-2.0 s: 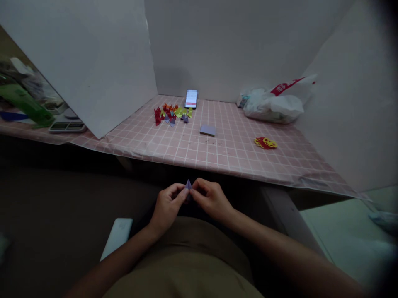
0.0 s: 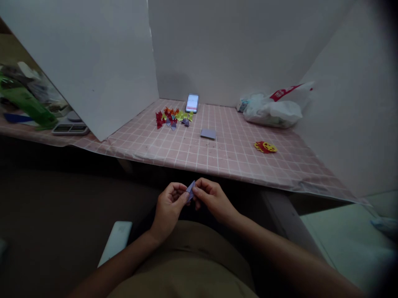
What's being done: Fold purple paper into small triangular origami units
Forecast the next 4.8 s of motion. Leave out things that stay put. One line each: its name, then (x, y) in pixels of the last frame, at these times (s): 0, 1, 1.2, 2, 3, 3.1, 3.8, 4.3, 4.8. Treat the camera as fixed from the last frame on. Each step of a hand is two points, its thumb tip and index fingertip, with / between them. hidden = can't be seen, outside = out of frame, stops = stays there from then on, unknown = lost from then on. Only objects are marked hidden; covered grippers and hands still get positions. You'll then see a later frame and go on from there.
folded purple origami paper: (190, 191) (192, 195) (192, 195) (191, 196) (196, 197) (194, 195) (200, 185) (208, 186) (207, 172)
left hand: (191, 193)/(187, 191) (190, 192)/(192, 196) (191, 192)/(192, 196) (192, 193)/(191, 198) (197, 197)/(196, 202) (197, 195)/(194, 202) (205, 184)/(201, 192) (214, 180)/(209, 190) (212, 173)/(212, 179)
right hand: (191, 188)/(193, 194) (192, 190)/(196, 196) (192, 190)/(196, 196) (191, 191)/(196, 196) (195, 184)/(198, 197) (194, 184)/(197, 196) (200, 177)/(203, 187) (208, 168)/(211, 179) (210, 169)/(212, 177)

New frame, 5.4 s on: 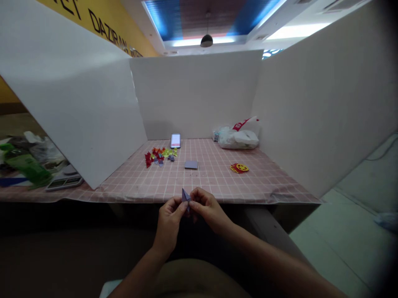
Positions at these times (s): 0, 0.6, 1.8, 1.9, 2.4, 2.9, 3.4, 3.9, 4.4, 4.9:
folded purple origami paper: (186, 199) (188, 202) (188, 211) (187, 209) (187, 204) stops
right hand: (187, 202)/(192, 203) (191, 197)/(192, 205) (192, 201)/(192, 205) (191, 203)/(190, 207) (189, 204)/(189, 205) (189, 202)/(189, 203) (189, 203)/(187, 204) (189, 203)/(188, 205) (189, 206)/(188, 209) (190, 206)/(189, 210)

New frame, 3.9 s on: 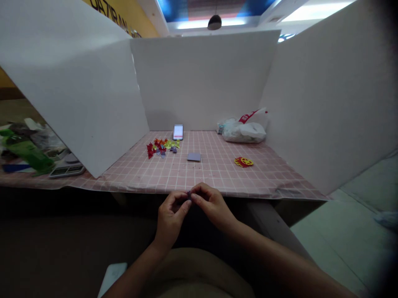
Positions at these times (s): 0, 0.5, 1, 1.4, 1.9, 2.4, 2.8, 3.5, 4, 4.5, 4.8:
folded purple origami paper: (189, 196) (188, 196) (188, 197) (188, 200) (187, 203) stops

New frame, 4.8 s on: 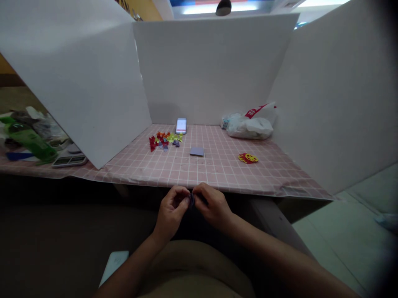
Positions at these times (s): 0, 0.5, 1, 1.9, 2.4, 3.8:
folded purple origami paper: (192, 199) (190, 198) (191, 200) (188, 200) (188, 192) (192, 219)
left hand: (189, 198)/(189, 196) (187, 199)/(188, 198) (185, 203)/(191, 205) (179, 203)/(186, 205) (189, 193)/(190, 191) (193, 213)/(193, 199)
right hand: (195, 195)/(193, 198) (195, 195)/(193, 198) (196, 196)/(193, 200) (192, 203)/(194, 210) (192, 199)/(192, 206) (193, 208)/(188, 210)

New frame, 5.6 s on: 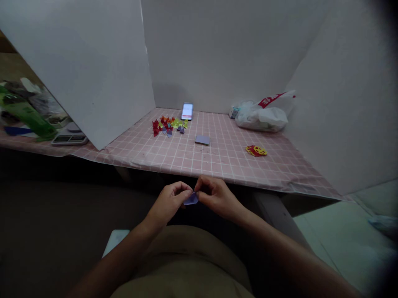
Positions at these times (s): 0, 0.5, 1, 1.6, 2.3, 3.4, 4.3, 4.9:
left hand: (194, 191)/(194, 195) (197, 196)/(194, 198) (196, 200)/(192, 198) (196, 200)/(192, 198) (192, 189)/(188, 191) (193, 190)/(189, 192) (193, 189)/(187, 186) (187, 186)/(182, 183)
right hand: (199, 196)/(197, 195) (199, 197)/(196, 198) (197, 197)/(194, 201) (196, 196)/(193, 199) (192, 191)/(194, 192) (192, 189)/(194, 192) (192, 187)/(196, 192) (188, 190)/(192, 194)

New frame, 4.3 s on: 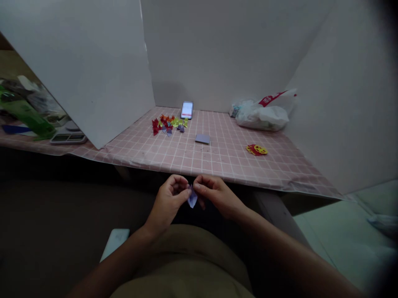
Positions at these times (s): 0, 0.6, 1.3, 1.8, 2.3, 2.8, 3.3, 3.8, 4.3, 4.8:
folded purple origami paper: (193, 197) (188, 195) (188, 196) (188, 196) (190, 199) (188, 206) stops
left hand: (193, 189)/(187, 185) (187, 185)/(182, 182) (189, 187)/(186, 186) (188, 185)/(189, 190) (193, 191)/(190, 195) (192, 198)/(190, 200) (192, 199)/(190, 200) (193, 202)/(193, 204) stops
right hand: (192, 186)/(196, 191) (188, 189)/(192, 193) (189, 192)/(193, 193) (190, 193)/(193, 194) (191, 192)/(194, 195) (190, 197)/(190, 194) (192, 196)/(193, 196) (188, 197)/(195, 205) stops

